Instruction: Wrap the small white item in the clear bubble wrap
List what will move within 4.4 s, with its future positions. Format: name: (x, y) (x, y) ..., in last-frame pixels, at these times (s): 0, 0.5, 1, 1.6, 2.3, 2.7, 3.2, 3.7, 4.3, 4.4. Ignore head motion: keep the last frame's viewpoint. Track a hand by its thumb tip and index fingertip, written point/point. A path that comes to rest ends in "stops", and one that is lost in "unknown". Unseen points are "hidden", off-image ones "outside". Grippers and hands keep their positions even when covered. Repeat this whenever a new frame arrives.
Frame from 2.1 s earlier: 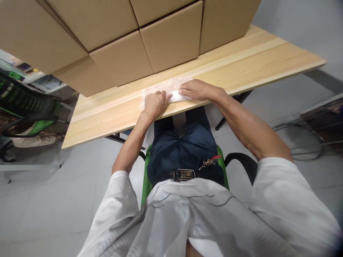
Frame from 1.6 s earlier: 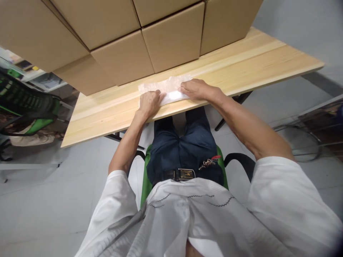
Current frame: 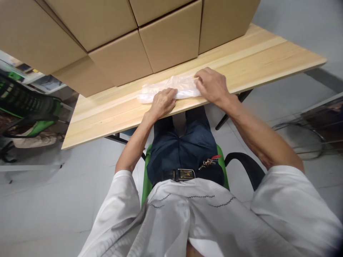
bubble wrap bundle with white item: (170, 89) (169, 91) (170, 94) (172, 93) (170, 95) (171, 94) (171, 92) (168, 83) (162, 84) (161, 87)
left hand: (171, 101)/(176, 96) (173, 100)/(175, 94) (173, 90)/(170, 96) (175, 85)/(169, 87) (170, 85)/(168, 85) (170, 94)/(169, 84) (166, 94)/(170, 93) (169, 79)/(168, 79) (161, 84)/(164, 78) (165, 83)/(165, 78)
right hand: (194, 83)/(190, 81) (178, 99)/(176, 97) (177, 92)/(183, 98) (177, 88)/(184, 91) (173, 99)/(167, 90) (174, 99)/(169, 89) (175, 97)/(174, 87) (166, 88)/(169, 73) (164, 86)/(163, 66) (163, 89)/(160, 70)

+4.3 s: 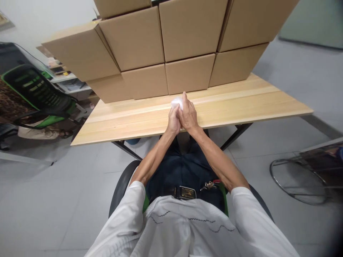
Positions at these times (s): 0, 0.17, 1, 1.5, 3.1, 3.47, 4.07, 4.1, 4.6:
bubble wrap bundle with white item: (177, 104) (175, 106) (166, 109) (172, 110) (176, 113) (176, 113) (175, 118) stops
left hand: (176, 104)/(180, 100) (180, 104)/(180, 100) (168, 101)/(167, 104) (173, 98)/(174, 103) (178, 115)/(175, 104) (177, 116)/(176, 105) (179, 114)/(180, 107) (179, 114)/(180, 108) (179, 114)/(180, 111)
right hand: (177, 106)/(180, 91) (176, 109)/(177, 93) (169, 116)/(165, 109) (173, 109)/(175, 100) (178, 113)/(175, 116) (179, 113)/(176, 116) (169, 108)/(166, 106) (169, 108)/(166, 106) (170, 108)/(168, 111)

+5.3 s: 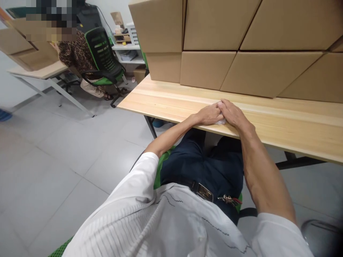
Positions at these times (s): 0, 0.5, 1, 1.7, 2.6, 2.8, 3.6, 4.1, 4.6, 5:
bubble wrap bundle with white item: (220, 114) (223, 114) (217, 110) (222, 108) (220, 110) (220, 110) (223, 108) stops
left hand: (222, 115)/(225, 113) (225, 115)/(227, 107) (228, 90)/(229, 80) (221, 110)/(225, 101) (208, 75)/(204, 78) (212, 67)/(206, 78) (223, 109)/(225, 102) (214, 110)/(223, 99) (213, 112)/(220, 104) (213, 111)/(217, 106)
right hand: (218, 103)/(215, 104) (230, 119)/(229, 112) (252, 118)/(247, 123) (252, 119)/(248, 124) (253, 120)/(248, 123) (253, 119)/(248, 123) (253, 118)/(248, 122) (253, 119)/(248, 121) (253, 119)/(247, 122) (232, 113)/(229, 105)

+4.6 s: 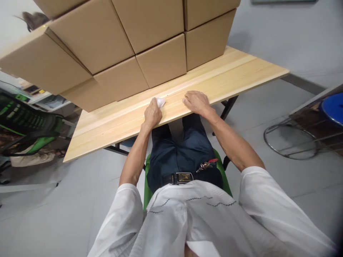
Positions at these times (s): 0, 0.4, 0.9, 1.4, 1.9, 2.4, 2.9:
left hand: (156, 110)/(158, 101) (156, 109)/(157, 103) (157, 109)/(157, 105) (158, 110)/(158, 104) (160, 111)/(158, 107) (161, 113)/(164, 106) (160, 112)/(159, 106)
right hand: (183, 98)/(184, 103) (169, 103)/(164, 98) (165, 104)/(162, 103) (167, 101)/(166, 100) (161, 95)/(160, 92) (150, 107)/(147, 104) (153, 105)/(152, 108)

